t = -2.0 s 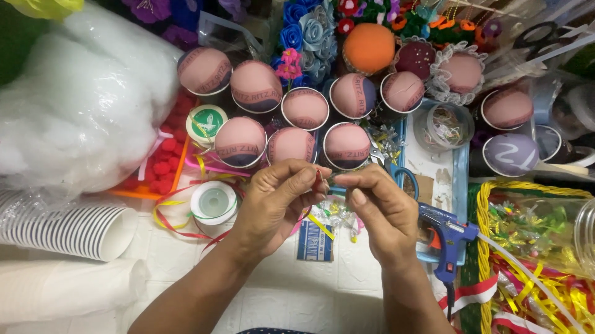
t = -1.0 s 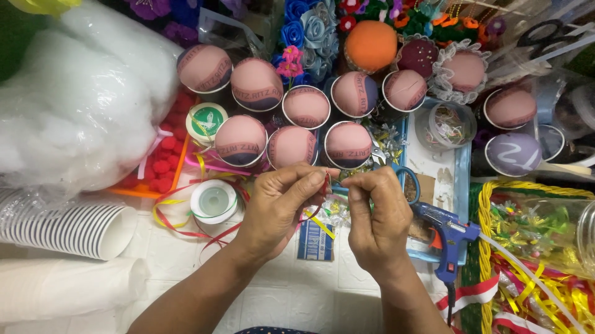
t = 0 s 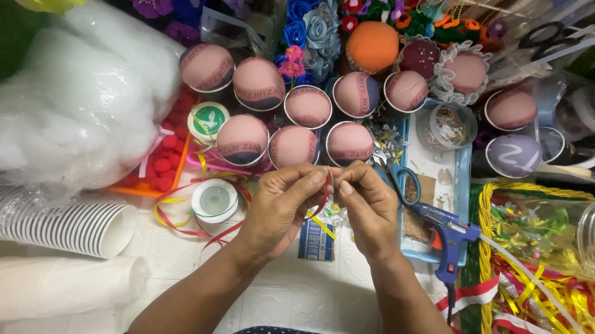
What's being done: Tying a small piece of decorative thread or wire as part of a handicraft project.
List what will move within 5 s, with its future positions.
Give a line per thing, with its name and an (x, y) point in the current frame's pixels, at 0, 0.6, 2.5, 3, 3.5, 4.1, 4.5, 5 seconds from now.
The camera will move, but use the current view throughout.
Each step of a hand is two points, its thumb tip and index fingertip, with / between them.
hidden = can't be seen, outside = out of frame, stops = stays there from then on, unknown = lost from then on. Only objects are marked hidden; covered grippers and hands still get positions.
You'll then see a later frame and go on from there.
thin red ribbon: (326, 188) (333, 187) (320, 170) (315, 171) (329, 195) (331, 196) (335, 201) (334, 195)
needle with pale thread: (334, 180) (337, 178) hidden hidden (474, 202) (336, 196) (340, 200) (338, 192)
left hand: (322, 176)/(335, 178) (329, 180)/(340, 175) (315, 169)/(325, 161) (313, 168)/(321, 164) (327, 185)/(334, 189) (335, 197)/(337, 202) (339, 203)/(338, 211) (334, 193)/(336, 205)

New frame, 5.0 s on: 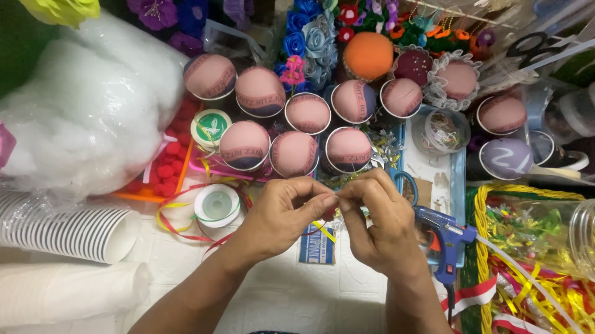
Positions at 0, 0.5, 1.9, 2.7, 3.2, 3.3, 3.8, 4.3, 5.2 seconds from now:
thin red ribbon: (335, 199) (333, 193) (331, 187) stops
needle with pale thread: (338, 195) (340, 184) (346, 184) (335, 182) (333, 183) (336, 186) stops
left hand: (334, 197)/(337, 208) (328, 188)/(337, 195) (325, 184)/(332, 181) (323, 180)/(330, 180) (323, 179)/(331, 179) (323, 179)/(330, 183) (324, 180)/(331, 181) (322, 179)/(329, 182) (325, 181)/(334, 180)
right hand: (345, 196)/(345, 200) (365, 188)/(342, 174) (361, 187)/(353, 188) (340, 197)/(333, 192) (338, 197)/(331, 194) (344, 194)/(336, 194) (347, 193)/(342, 195) (348, 194)/(343, 196) (347, 190)/(338, 192)

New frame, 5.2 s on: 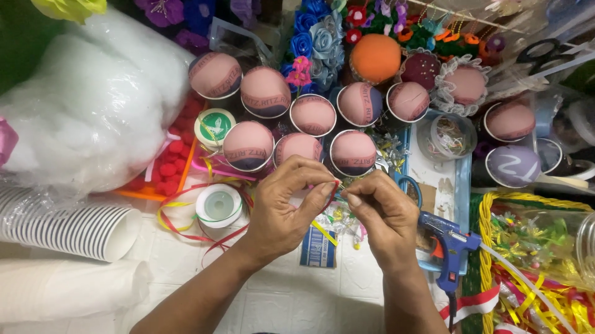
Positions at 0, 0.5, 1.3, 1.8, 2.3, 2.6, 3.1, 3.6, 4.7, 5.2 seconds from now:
thin red ribbon: (335, 188) (340, 186) (333, 186) (318, 172) (327, 182) (327, 193) (331, 197) (333, 196) stops
needle with pale thread: (342, 189) (343, 186) (420, 208) (435, 232) (449, 254) (381, 196) (343, 196) stops
left hand: (331, 184)/(339, 183) (333, 185)/(343, 185) (330, 183)/(332, 188) (314, 168)/(319, 170) (321, 179)/(329, 182) (321, 187)/(330, 196) (329, 190)/(334, 200) (329, 190)/(336, 194) (330, 194)/(337, 197) (330, 195)/(338, 200)
right hand: (352, 194)/(342, 195) (351, 189)/(351, 175) (569, 248)/(548, 246) unknown

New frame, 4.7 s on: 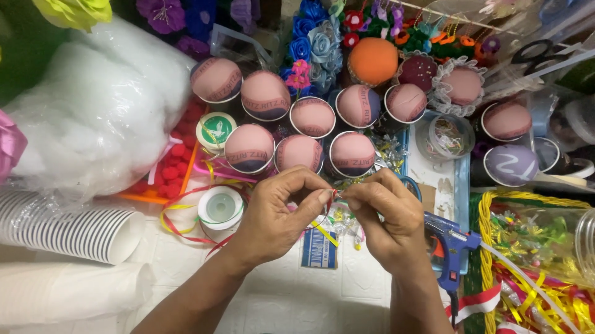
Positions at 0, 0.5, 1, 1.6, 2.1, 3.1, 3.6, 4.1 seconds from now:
thin red ribbon: (331, 199) (334, 199) (332, 203) (335, 192) (334, 193) (288, 186) (264, 167) (307, 195)
needle with pale thread: (339, 193) (341, 195) (339, 196) (338, 190) (337, 190) (435, 211) (471, 215) (526, 222)
left hand: (327, 193)/(335, 196) (328, 194)/(336, 199) (330, 197)/(336, 200) (328, 192)/(335, 197) (327, 192)/(334, 197) (284, 159)/(289, 166) (249, 141)/(257, 143) (302, 182)/(306, 193)
right hand: (353, 194)/(340, 196) (349, 194)/(337, 201) (346, 197)/(337, 202) (346, 192)/(340, 182) (346, 186)/(338, 198) outside unknown

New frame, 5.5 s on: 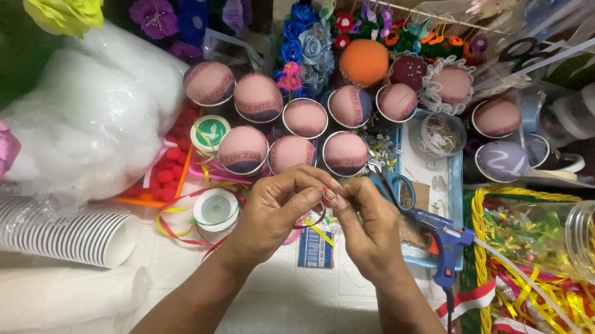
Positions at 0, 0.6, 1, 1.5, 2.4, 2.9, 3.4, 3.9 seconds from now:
thin red ribbon: (324, 196) (333, 196) (336, 200) (335, 196) (322, 197) (322, 194) (324, 198) (325, 200)
left hand: (319, 191)/(329, 201) (327, 197)/(328, 195) (331, 200)/(330, 201) (329, 200)/(331, 206) (317, 189)/(325, 196) (320, 192)/(325, 197) (322, 198)/(326, 200) (322, 199)/(327, 200)
right hand: (337, 198)/(338, 205) (341, 210)/(334, 191) (346, 200)/(344, 201) (345, 197)/(343, 201) (352, 211)/(361, 173) (344, 201)/(343, 207) (341, 205)/(339, 212) (339, 206)/(337, 214)

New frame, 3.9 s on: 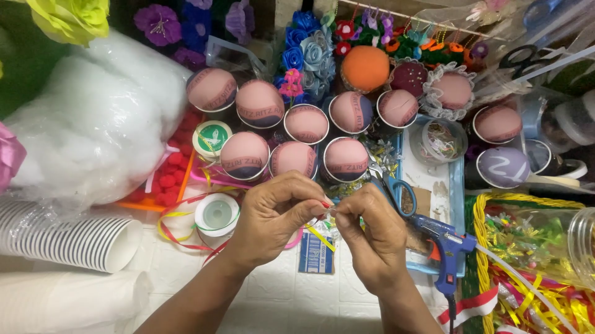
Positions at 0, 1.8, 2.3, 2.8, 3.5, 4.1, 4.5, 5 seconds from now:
thin red ribbon: (325, 206) (311, 208) (277, 185) (309, 186) (335, 243) stops
needle with pale thread: (332, 209) (407, 221) hidden hidden (342, 241) (341, 235) stops
left hand: (323, 206)/(327, 206) (318, 189)/(320, 191) (276, 153)/(280, 154) (306, 172)/(312, 178) (339, 241)/(339, 250) (338, 238)/(335, 244) (334, 245)/(339, 246) (329, 238)/(338, 244)
right hand: (339, 213)/(338, 220) (586, 250)/(565, 258) unknown

